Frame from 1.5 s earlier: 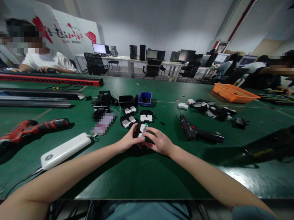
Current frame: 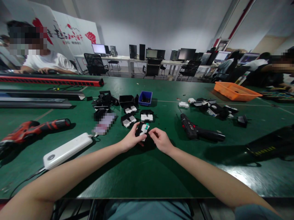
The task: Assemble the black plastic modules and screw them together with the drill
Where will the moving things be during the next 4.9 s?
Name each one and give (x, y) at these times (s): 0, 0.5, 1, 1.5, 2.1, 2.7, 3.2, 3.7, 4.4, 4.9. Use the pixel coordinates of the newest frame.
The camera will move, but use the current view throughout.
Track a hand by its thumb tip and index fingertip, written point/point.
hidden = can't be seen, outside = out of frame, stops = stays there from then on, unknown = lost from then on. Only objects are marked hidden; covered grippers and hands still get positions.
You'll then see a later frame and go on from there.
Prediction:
left hand: (147, 135)/(143, 123) (149, 139)/(146, 126) (144, 134)/(144, 126) (142, 131)/(143, 126) (145, 133)/(141, 124) (146, 136)/(143, 125) (148, 137)/(144, 126) (147, 137)/(145, 126) (143, 135)/(141, 121) (142, 136)/(142, 121)
right hand: (149, 133)/(149, 135) (147, 134)/(150, 139) (161, 126)/(165, 130) (165, 126)/(166, 130) (147, 136)/(147, 138) (147, 136)/(149, 140) (155, 131)/(155, 133) (160, 125)/(159, 125) (144, 136)/(143, 136) (143, 136)/(148, 139)

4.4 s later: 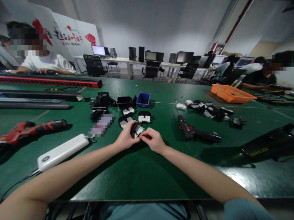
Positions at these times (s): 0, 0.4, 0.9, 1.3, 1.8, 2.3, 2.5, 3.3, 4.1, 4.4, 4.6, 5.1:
black plastic module housing: (137, 131) (137, 131) (136, 131) (131, 125) (132, 126) (127, 123) stops
white insert with green label: (139, 131) (140, 131) (138, 131) (134, 125) (134, 127) (130, 122) (130, 122) stops
black cordless drill: (190, 132) (190, 132) (190, 132) (188, 131) (191, 126) (177, 142) (175, 141) stops
left hand: (140, 136)/(138, 122) (139, 137)/(139, 122) (139, 137)/(139, 123) (137, 128)/(134, 121) (137, 128)/(134, 121) (133, 125)/(127, 116) (133, 125)/(128, 117) (135, 127)/(130, 116) stops
right hand: (140, 136)/(140, 137) (139, 137)/(144, 140) (163, 128)/(159, 127) (195, 133)/(190, 123) (188, 131)/(188, 125) (180, 150)/(170, 151) (176, 148)/(168, 148) stops

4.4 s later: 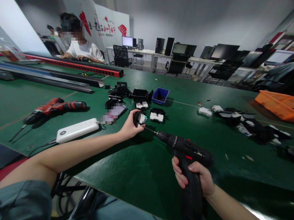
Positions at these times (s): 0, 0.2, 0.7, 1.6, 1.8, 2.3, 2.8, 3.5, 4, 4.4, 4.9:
black plastic module housing: (140, 119) (140, 119) (139, 119) (139, 120) (139, 120) (149, 133) (182, 124) (176, 118) stops
black plastic module housing: (157, 115) (157, 115) (157, 115) (157, 115) (157, 115) (157, 115) (157, 115) (157, 115) (157, 115) (154, 113) (151, 133)
white insert with green label: (142, 119) (143, 119) (142, 119) (142, 120) (142, 120) (152, 134) (164, 127) (176, 120) stops
white plastic insert: (157, 117) (157, 117) (157, 117) (157, 117) (157, 117) (157, 117) (157, 117) (157, 117) (157, 117) (152, 115) (155, 141)
black cordless drill: (188, 156) (188, 156) (188, 156) (189, 156) (189, 155) (235, 143) (213, 141) (207, 145) (207, 149) stops
left hand: (145, 125)/(141, 112) (144, 125)/(141, 112) (144, 125)/(140, 111) (144, 126)/(140, 111) (144, 126)/(140, 111) (152, 141)/(156, 124) (180, 130)/(189, 119) (166, 154)/(173, 150) (146, 173)/(146, 171) (143, 172)/(144, 171) (143, 129)/(143, 125)
right hand: (189, 166)/(177, 164) (188, 166)/(177, 164) (189, 165)/(177, 163) (189, 166)/(179, 165) (189, 165)/(178, 164) (225, 149)/(211, 141) (215, 147)/(217, 141) (208, 154)/(209, 146) (170, 127)/(176, 119) (147, 115)/(159, 108) (150, 144)/(153, 126)

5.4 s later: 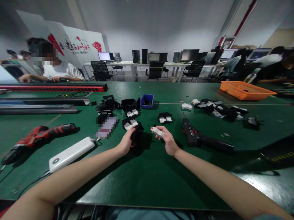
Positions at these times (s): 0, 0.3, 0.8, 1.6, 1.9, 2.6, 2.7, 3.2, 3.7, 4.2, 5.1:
black plastic module housing: (137, 134) (137, 134) (144, 139) (145, 139) (143, 143) (138, 133) (138, 133) (138, 133) (143, 136) stops
white plastic insert: (157, 131) (157, 130) (152, 142) (152, 142) (146, 144) (138, 134) (138, 134) (138, 132) (145, 136) stops
left hand: (136, 128)/(138, 126) (136, 128)/(138, 127) (147, 142)/(146, 129) (147, 147)/(147, 129) (148, 150)/(148, 134) (142, 134)/(141, 134) (142, 134)/(141, 134) (140, 132)/(141, 133) (150, 146)/(145, 130) stops
right hand: (160, 135)/(155, 129) (161, 130)/(155, 129) (148, 151)/(149, 130) (150, 150)/(151, 130) (148, 159)/(141, 149) (156, 135)/(155, 132) (157, 135)/(157, 133) (159, 130)/(159, 134) (151, 138)/(151, 142) (151, 140)/(151, 142) (150, 141)/(153, 147)

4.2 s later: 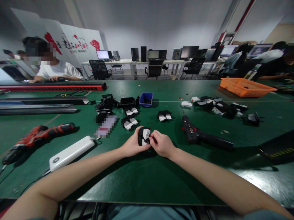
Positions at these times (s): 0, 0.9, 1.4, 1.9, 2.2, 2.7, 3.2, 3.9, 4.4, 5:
black plastic module housing: (143, 136) (143, 135) (144, 136) (143, 137) (143, 139) (145, 148) (144, 147) (139, 134) (137, 130) (140, 132)
white plastic insert: (146, 136) (145, 135) (146, 136) (145, 137) (145, 140) (148, 149) (147, 147) (139, 133) (139, 130) (142, 132)
left hand: (150, 145)/(146, 128) (149, 145)/(146, 128) (148, 143)/(146, 128) (146, 143)/(146, 129) (146, 148)/(148, 130) (145, 157)/(152, 140) (145, 157)/(151, 139) (140, 134)/(142, 130) (141, 131)/(139, 127) (145, 134)/(142, 127)
right hand: (150, 138)/(151, 140) (150, 139)/(152, 145) (149, 141)/(150, 146) (148, 142)/(150, 148) (154, 134)/(154, 143) (152, 123)/(152, 123) (148, 121)/(149, 122) (152, 123)/(152, 126) (152, 131)/(153, 131) (146, 135)/(146, 134)

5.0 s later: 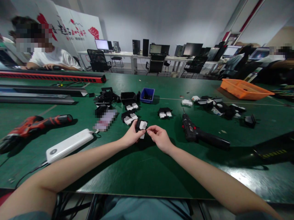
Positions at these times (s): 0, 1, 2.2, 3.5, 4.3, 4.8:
left hand: (146, 130)/(142, 123) (146, 135)/(144, 123) (147, 136)/(145, 123) (147, 139)/(146, 123) (146, 134)/(144, 123) (145, 130)/(141, 121)
right hand: (148, 131)/(147, 130) (156, 134)/(153, 126) (158, 131)/(158, 128) (147, 137)/(146, 129) (197, 137)/(194, 126) (192, 136)/(191, 130)

